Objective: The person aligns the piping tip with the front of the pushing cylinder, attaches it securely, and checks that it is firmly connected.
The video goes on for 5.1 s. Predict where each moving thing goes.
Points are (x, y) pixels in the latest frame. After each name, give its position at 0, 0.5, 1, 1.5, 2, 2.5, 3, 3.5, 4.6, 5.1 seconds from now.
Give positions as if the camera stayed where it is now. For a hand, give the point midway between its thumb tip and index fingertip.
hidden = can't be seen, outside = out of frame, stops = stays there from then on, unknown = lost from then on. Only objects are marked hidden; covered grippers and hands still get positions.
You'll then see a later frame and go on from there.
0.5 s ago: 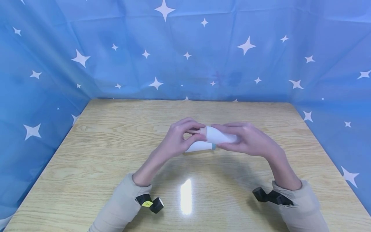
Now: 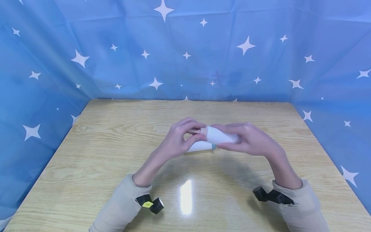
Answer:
pink and white piping syringe: (221, 135) (220, 134) (217, 128) (212, 124) (208, 123) (205, 121) (203, 121) (203, 124) (202, 127) (201, 127)
left hand: (210, 134) (209, 132) (203, 126) (199, 123) (196, 123) (191, 122) (186, 123) (186, 126) (183, 128) (183, 128)
right hand: (223, 138) (223, 137) (228, 132) (229, 124) (226, 123) (226, 121) (225, 121) (225, 123) (225, 129) (226, 129)

